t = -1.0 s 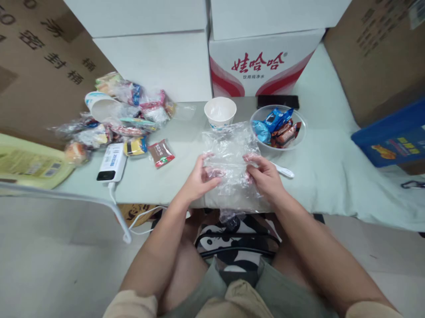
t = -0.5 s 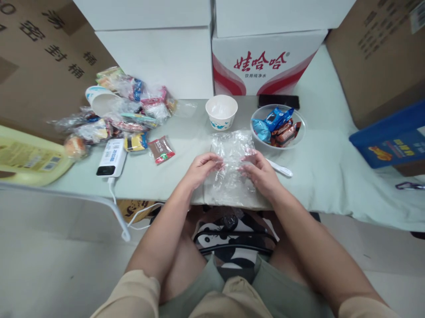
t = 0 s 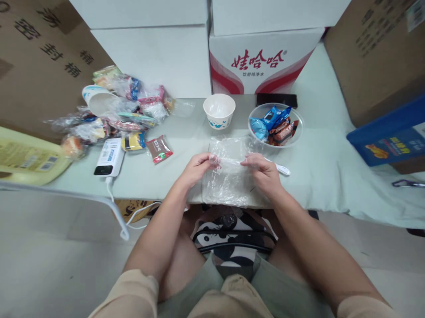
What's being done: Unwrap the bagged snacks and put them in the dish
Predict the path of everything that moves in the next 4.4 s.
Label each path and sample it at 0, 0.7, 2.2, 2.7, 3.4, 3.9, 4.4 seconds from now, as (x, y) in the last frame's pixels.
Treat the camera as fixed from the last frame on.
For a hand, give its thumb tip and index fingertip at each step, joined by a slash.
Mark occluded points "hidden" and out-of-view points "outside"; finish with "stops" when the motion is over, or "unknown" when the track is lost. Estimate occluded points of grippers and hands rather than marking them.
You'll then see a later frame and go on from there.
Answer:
clear plastic wrap sheet: (230, 168) (227, 176) (237, 161) (231, 169) (213, 107) hidden hidden
red and brown snack packet: (159, 149) (159, 149) (159, 149) (159, 149) (159, 149) (159, 149) (189, 143)
clear plastic wrap sheet: (159, 148) (159, 148) (159, 148) (159, 148) (159, 148) (159, 148) (189, 142)
left hand: (219, 162)/(217, 162) (218, 167)/(211, 154) (212, 158)/(204, 150) (234, 168)/(235, 163) (208, 155)/(212, 157) (215, 170)/(214, 174) (232, 210)/(230, 211)
right hand: (246, 163)/(239, 165) (247, 172)/(244, 161) (245, 167)/(251, 158) (237, 171)/(238, 170) (219, 112)/(218, 110) (177, 112)/(181, 108) (181, 147)/(177, 140)

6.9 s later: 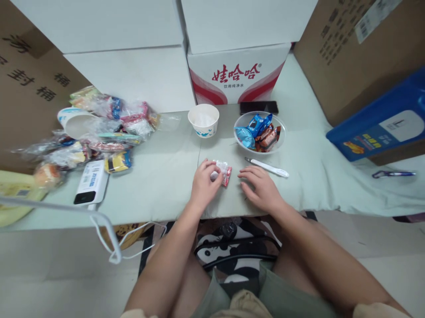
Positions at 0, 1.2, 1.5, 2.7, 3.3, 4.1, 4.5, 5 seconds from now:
red and brown snack packet: (222, 173) (227, 176) (226, 177) (224, 178) (224, 183) (230, 189) (240, 183) (279, 132)
clear plastic wrap sheet: (222, 171) (225, 175) (224, 176) (222, 179) (225, 197) (224, 199) (223, 203) (236, 194)
left hand: (222, 173)/(221, 175) (212, 171)/(203, 160) (201, 165)/(197, 162) (210, 184)/(207, 181) (214, 199)/(212, 181) (218, 183)/(216, 179) (211, 186)/(212, 182) (209, 184)/(212, 180)
right hand: (242, 182)/(237, 179) (249, 177)/(246, 167) (260, 173)/(252, 173) (240, 186)/(237, 185) (243, 190)/(241, 169) (239, 195)/(228, 180) (242, 193)/(232, 178) (293, 133)/(281, 128)

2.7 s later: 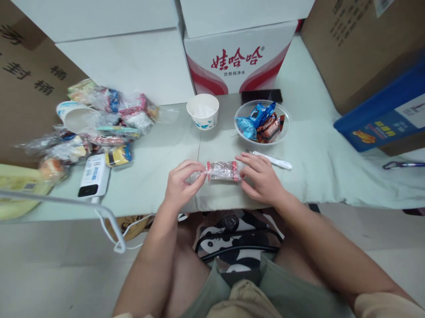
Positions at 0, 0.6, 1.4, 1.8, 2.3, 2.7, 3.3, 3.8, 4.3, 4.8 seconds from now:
red and brown snack packet: (222, 170) (223, 176) (229, 182) (241, 174) (282, 118) (267, 128) (265, 134) (266, 136) (276, 132) (276, 132)
clear plastic wrap sheet: (221, 171) (224, 189) (224, 192) (222, 195) (235, 187) (234, 186) (235, 186) (235, 187) (228, 189) (228, 189)
left hand: (209, 177)/(205, 173) (213, 192)/(211, 174) (217, 175)/(215, 172) (210, 179)/(211, 174) (208, 177)/(211, 173) (207, 178)/(211, 173) (208, 178)/(212, 173) (208, 178)/(212, 173) (210, 175)/(214, 173) (202, 168)/(202, 171)
right hand: (240, 179)/(237, 178) (243, 183)/(241, 161) (238, 188)/(227, 172) (241, 185)/(231, 171) (296, 120)/(283, 115) (271, 127)/(259, 127) (271, 133)/(260, 138) (265, 139)/(257, 142) (259, 189)/(245, 182) (254, 214)/(239, 193)

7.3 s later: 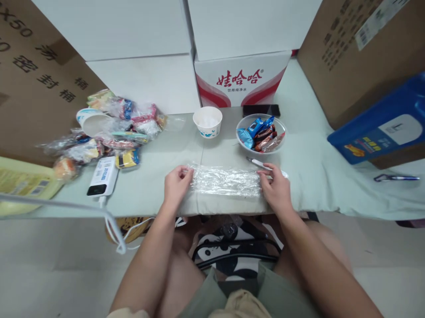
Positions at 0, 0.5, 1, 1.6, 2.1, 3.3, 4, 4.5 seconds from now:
clear plastic wrap sheet: (226, 181) (220, 191) (227, 191) (226, 183) (222, 180) (223, 184) (226, 179) (226, 184)
left hand: (193, 170)/(191, 171) (198, 173)/(193, 160) (218, 180)/(209, 158) (216, 177)/(220, 174) (217, 174)/(216, 173) (218, 186)/(220, 176) (214, 179)/(216, 175) (214, 180)/(214, 170)
right hand: (260, 173)/(261, 165) (253, 198)/(244, 175) (239, 193)/(233, 186) (236, 180)/(242, 179) (235, 182)/(245, 167) (231, 184)/(229, 180) (239, 181)/(236, 170) (238, 184)/(234, 182)

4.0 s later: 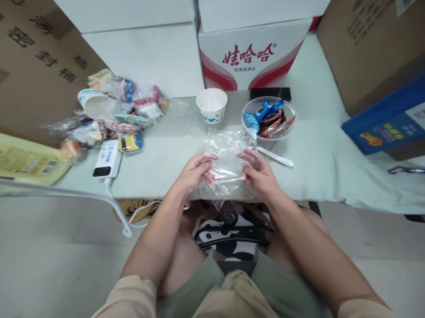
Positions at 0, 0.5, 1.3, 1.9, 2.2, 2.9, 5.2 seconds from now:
clear plastic wrap sheet: (228, 164) (227, 170) (227, 173) (225, 182) (229, 170) (231, 167) hidden
yellow and blue snack packets: (131, 142) (131, 142) (131, 142) (131, 142) (131, 142) (131, 142) (114, 154)
clear plastic wrap sheet: (131, 142) (131, 142) (131, 142) (131, 142) (131, 142) (131, 142) (114, 154)
left hand: (215, 164)/(217, 161) (215, 166)/(215, 156) (218, 160)/(220, 159) (216, 166)/(219, 164) (227, 167)/(226, 167) (217, 169)/(214, 157) unknown
right hand: (241, 167)/(238, 156) (240, 170)/(235, 168) (241, 165)/(249, 149) (233, 176)/(237, 179) (237, 164)/(238, 167) (240, 167)/(246, 153) (141, 162)/(130, 156)

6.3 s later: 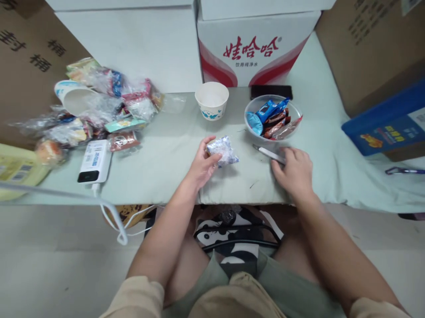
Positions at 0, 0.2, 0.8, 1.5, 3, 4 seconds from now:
white utility knife: (270, 154) (264, 157) (256, 156) (262, 154) stops
yellow and blue snack packets: (222, 151) (220, 148) (209, 152) (231, 178) (227, 164) (226, 180)
clear plastic wrap sheet: (222, 151) (220, 148) (209, 152) (218, 169) (223, 166) (218, 202)
left hand: (225, 155)/(216, 139) (225, 157)/(211, 139) (217, 158)/(207, 145) (212, 157)/(207, 163) (199, 172)/(196, 173) (207, 164)/(206, 171)
right hand: (274, 160)/(275, 154) (267, 164)/(263, 163) (259, 165)/(256, 156) (234, 182)/(230, 169) (260, 176)/(259, 178) (231, 192)/(222, 182)

